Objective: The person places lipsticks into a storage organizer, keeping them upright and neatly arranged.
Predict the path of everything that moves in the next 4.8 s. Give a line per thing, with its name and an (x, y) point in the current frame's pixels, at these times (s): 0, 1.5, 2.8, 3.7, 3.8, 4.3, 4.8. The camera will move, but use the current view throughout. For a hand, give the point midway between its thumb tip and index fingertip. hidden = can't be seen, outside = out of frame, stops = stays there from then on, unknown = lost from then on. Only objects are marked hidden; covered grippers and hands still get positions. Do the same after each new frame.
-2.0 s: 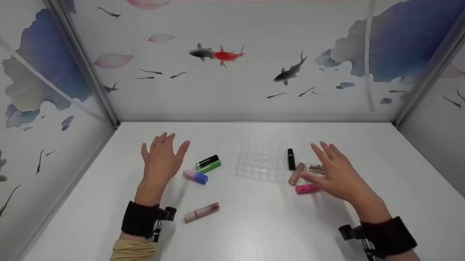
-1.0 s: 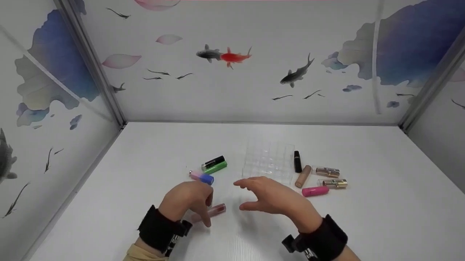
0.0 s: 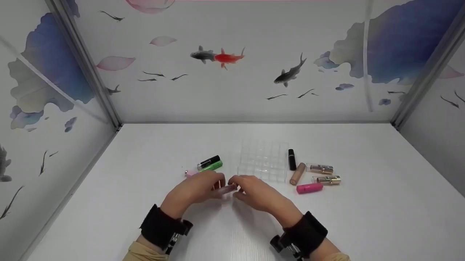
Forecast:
pale pink lip gloss tube: (224, 191) (245, 157) (247, 137) stops
left hand: (227, 191) (247, 151) (251, 132) (252, 134) (251, 135) (251, 137) (250, 140)
right hand: (235, 191) (248, 162) (254, 138) (255, 141) (254, 141) stops

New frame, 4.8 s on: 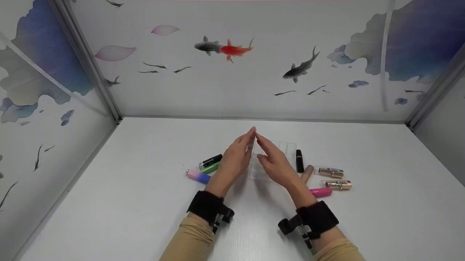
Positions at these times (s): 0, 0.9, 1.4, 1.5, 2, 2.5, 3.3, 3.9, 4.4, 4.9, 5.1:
hot pink lipstick: (320, 192) (320, 192) (320, 192) (320, 192) (317, 193) (317, 196) (313, 196) (310, 178) (299, 156) (286, 140) (281, 135)
left hand: (256, 139) (271, 149) (297, 177) (299, 182) (315, 190) (313, 196) (312, 183) (307, 179) (299, 158) (290, 142) (283, 137)
right hand: (260, 145) (295, 153) (309, 188) (310, 191) (322, 193) (323, 192) (313, 198) (311, 180) (310, 154) (297, 140) (289, 138)

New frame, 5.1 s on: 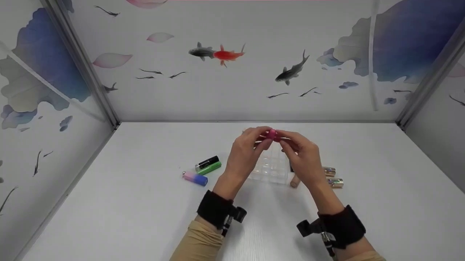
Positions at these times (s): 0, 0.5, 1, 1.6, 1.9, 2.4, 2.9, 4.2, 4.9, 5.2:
hot pink lipstick: (272, 135) (256, 130) (255, 133) (254, 137) (254, 137) (254, 141) stops
tan brown lipstick: (295, 181) (295, 181) (295, 181) (295, 181) (295, 181) (295, 181) (295, 181) (295, 181) (304, 176) (302, 177)
left hand: (275, 137) (261, 130) (259, 132) (259, 137) (258, 138) (257, 140) (258, 140) (292, 170) (303, 189) (302, 187)
right hand: (281, 138) (265, 137) (263, 139) (261, 144) (261, 145) (260, 147) (260, 147) (301, 156) (304, 174) (302, 175)

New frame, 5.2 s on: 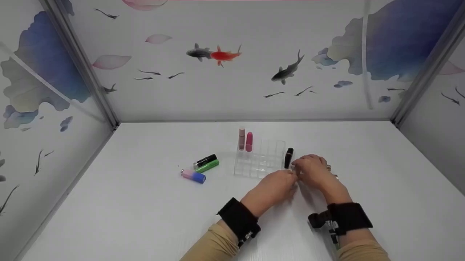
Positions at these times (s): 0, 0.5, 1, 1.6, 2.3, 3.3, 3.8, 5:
tan brown lipstick: (296, 171) (294, 172) (296, 163) (282, 145) (263, 134) (261, 132) (259, 135) (260, 136)
left hand: (297, 183) (296, 184) (295, 169) (285, 146) (266, 133) (264, 132) (263, 134) (263, 137)
right hand: (298, 172) (298, 173) (299, 165) (288, 144) (271, 142) (267, 139) (266, 142) unknown

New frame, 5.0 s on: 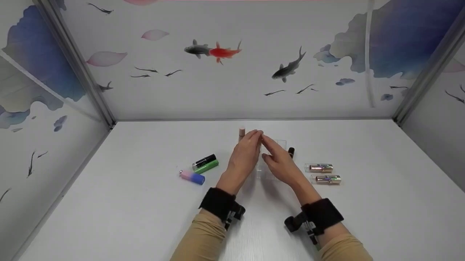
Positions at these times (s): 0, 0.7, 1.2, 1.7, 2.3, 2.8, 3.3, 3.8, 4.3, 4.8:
gold lipstick with clear cap: (326, 179) (326, 179) (326, 179) (326, 179) (327, 180) (323, 183) (317, 170) (302, 151) (292, 140) (288, 134)
left hand: (264, 137) (263, 136) (276, 141) (301, 165) (315, 186) (314, 188) (315, 170) (302, 149) (291, 140) (287, 135)

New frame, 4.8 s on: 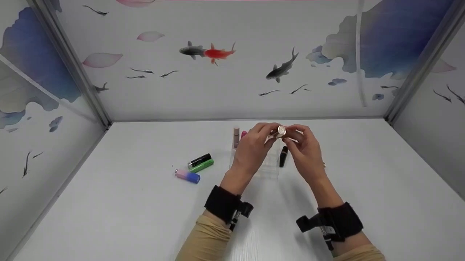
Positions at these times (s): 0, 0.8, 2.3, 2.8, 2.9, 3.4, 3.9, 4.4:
gold lipstick with clear cap: (280, 132) (264, 132) (263, 134) (262, 136) (262, 136) (262, 136) (259, 138) (259, 138)
left hand: (280, 133) (267, 131) (264, 135) (263, 138) (264, 138) (264, 137) (242, 146) (199, 165)
right hand: (288, 135) (272, 138) (269, 143) (267, 145) (267, 145) (268, 144) (255, 147) (224, 166)

